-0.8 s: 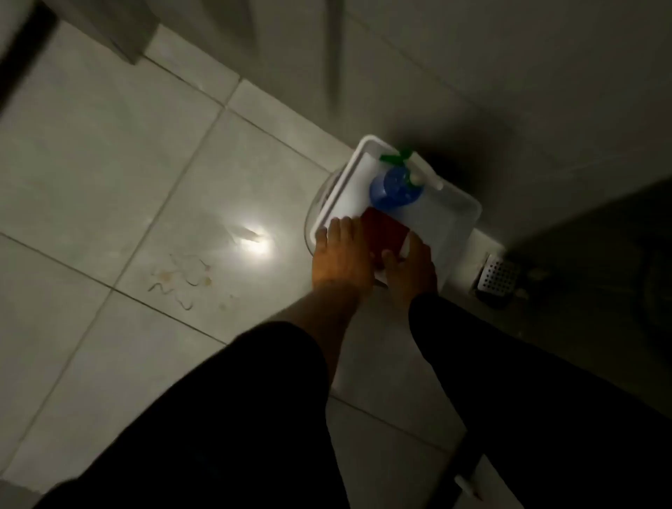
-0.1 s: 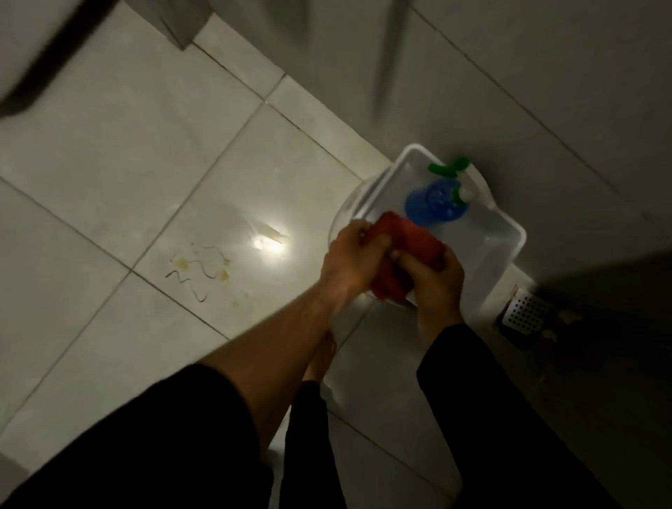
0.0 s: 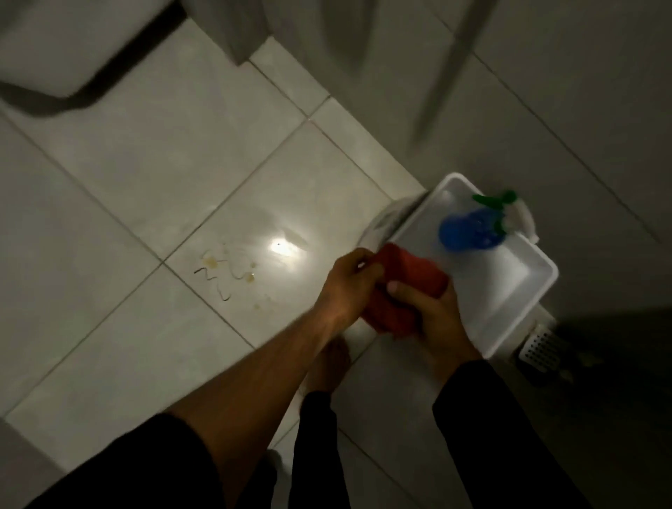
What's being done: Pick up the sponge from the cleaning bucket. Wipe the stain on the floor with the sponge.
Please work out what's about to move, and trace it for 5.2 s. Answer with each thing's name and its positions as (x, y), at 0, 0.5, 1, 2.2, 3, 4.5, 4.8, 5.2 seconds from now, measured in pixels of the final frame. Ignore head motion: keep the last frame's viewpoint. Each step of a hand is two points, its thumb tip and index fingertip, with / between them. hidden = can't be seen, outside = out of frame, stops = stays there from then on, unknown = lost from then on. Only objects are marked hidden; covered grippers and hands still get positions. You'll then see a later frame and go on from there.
red sponge: (404, 289) (230, 291) (176, 247) (250, 245) (217, 239) (185, 254) (198, 283) (242, 208)
left hand: (379, 271)/(384, 273) (207, 329)/(192, 331) (180, 322)/(152, 312) (178, 325)/(148, 314) (173, 328)/(154, 316) stops
right hand: (385, 287)/(407, 265) (214, 284)/(211, 283) (176, 266)/(160, 242) (244, 260)/(246, 233) (216, 255)/(206, 228) (189, 275)/(179, 252) (196, 300)/(178, 279) (229, 219)/(240, 191)

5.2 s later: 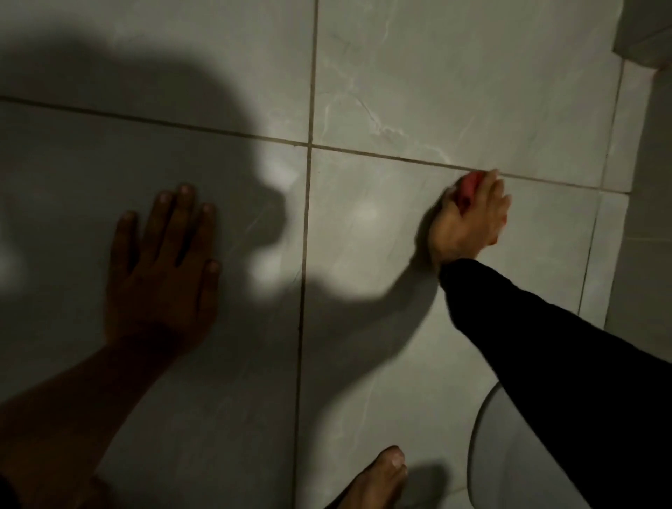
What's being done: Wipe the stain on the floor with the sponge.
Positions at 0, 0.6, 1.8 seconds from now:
red sponge: (480, 204) (420, 187) (469, 493)
left hand: (205, 259)/(193, 202) (206, 258)/(194, 201) (462, 410)/(436, 435)
right hand: (455, 198)/(496, 180) (388, 204)/(423, 164) (520, 487)/(487, 451)

